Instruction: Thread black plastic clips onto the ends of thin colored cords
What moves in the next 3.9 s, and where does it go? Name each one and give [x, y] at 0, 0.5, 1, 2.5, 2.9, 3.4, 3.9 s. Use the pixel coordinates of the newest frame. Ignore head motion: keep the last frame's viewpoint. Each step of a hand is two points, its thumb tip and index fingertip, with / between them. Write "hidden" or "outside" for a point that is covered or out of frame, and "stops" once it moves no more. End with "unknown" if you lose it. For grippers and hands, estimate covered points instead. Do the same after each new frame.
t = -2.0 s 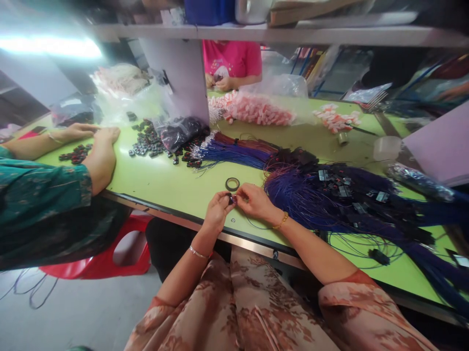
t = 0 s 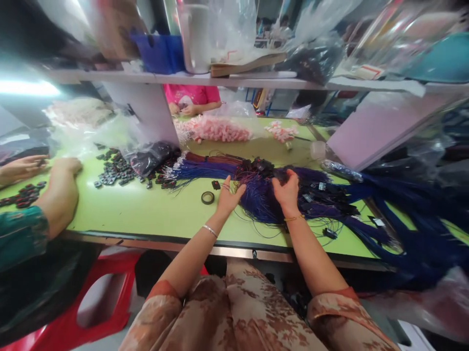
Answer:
bundle of blue and brown cords with black clips: [264, 191] [261, 189] [239, 183] [259, 194] [258, 195] [263, 196] [251, 196]
right hand: [273, 178]/[284, 171] [248, 169]/[256, 158] [240, 185]/[242, 169] [281, 168]/[288, 176] [270, 173]/[278, 175] [260, 167]/[260, 164] [218, 181]/[220, 160]

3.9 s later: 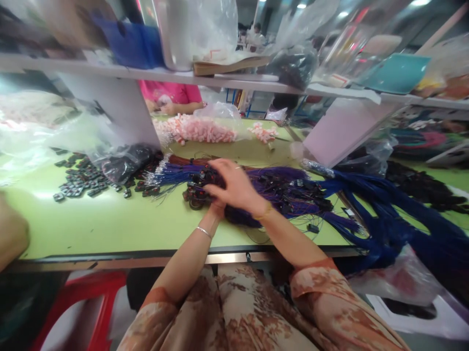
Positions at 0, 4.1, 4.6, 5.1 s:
bundle of blue and brown cords with black clips: [242, 200] [232, 210] [227, 219] [234, 216]
left hand: [230, 181]/[229, 178] [227, 200]/[222, 196] unknown
right hand: [208, 188]/[209, 164] [250, 186]/[260, 192] [199, 186]/[196, 182] [263, 191]/[262, 182]

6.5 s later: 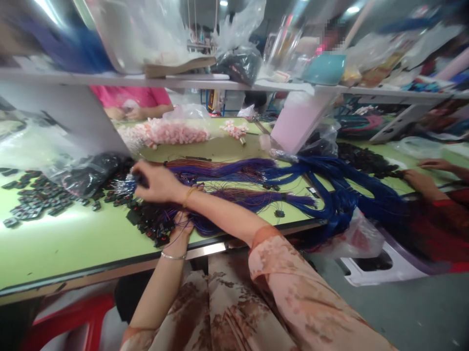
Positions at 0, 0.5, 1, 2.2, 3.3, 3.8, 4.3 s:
bundle of blue and brown cords with black clips: [199, 211] [210, 208] [207, 209] [203, 217] [206, 214] [206, 214] [191, 221]
right hand: [136, 188]/[133, 173] [261, 177]/[275, 179] [256, 175]/[256, 176] [184, 198]/[178, 185] [236, 226]/[237, 217] [235, 207]/[238, 206] [183, 198]/[185, 194]

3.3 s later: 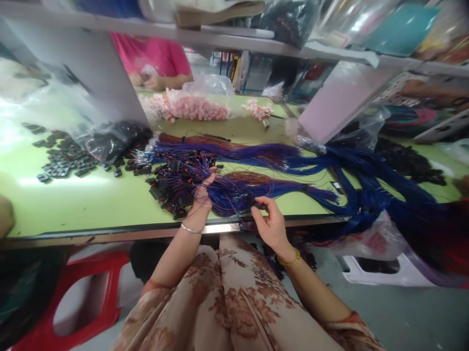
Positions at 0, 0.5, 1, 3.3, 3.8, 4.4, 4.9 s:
bundle of blue and brown cords with black clips: [224, 193] [223, 194] [214, 197] [198, 193] [200, 199] stops
right hand: [254, 209]/[255, 201] [255, 191]/[256, 190] [208, 172]/[209, 169] [199, 200]/[197, 191] [193, 201]/[190, 198] [247, 205]/[244, 173] [263, 190]/[262, 188]

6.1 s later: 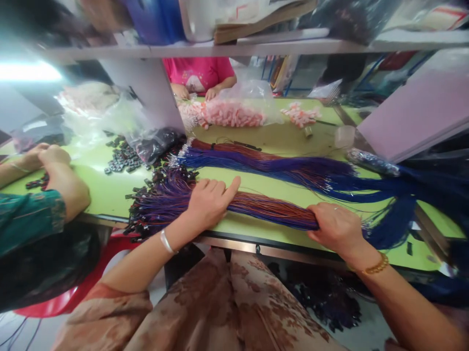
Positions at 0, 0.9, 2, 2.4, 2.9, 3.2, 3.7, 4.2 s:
black tape roll: [211, 189] [211, 189] [211, 189] [211, 189] [211, 189] [211, 189] [209, 187] [194, 190]
bundle of blue and brown cords with black clips: [238, 204] [216, 208] [200, 202] [197, 218] [190, 214] [195, 215] [204, 216] [202, 214]
left hand: [224, 204]/[237, 182] [209, 218]/[210, 192] [205, 240]/[209, 227] [161, 201]/[176, 194] [171, 203]/[176, 197] [185, 203]/[185, 196] [187, 202]/[186, 201] [191, 201]/[187, 201]
right hand: [312, 221]/[306, 215] [232, 212]/[229, 205] [230, 207]/[227, 202] [230, 231]/[224, 229] [179, 233]/[182, 194] [189, 210]/[188, 204] [212, 193]/[214, 191] [194, 180]/[196, 194]

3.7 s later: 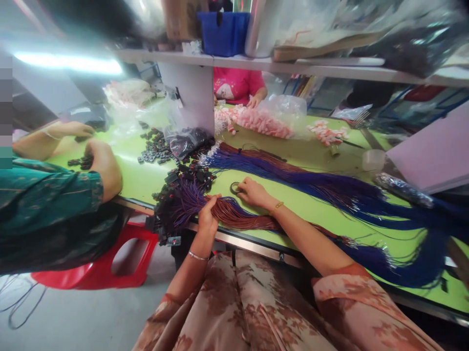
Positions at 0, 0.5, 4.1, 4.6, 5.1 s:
black tape roll: [236, 187] [225, 187] hidden [214, 200] hidden
right hand: [238, 193]/[239, 192] [227, 178]/[226, 192] [212, 193]/[213, 191] [213, 206]/[220, 207] [222, 189]/[221, 193]

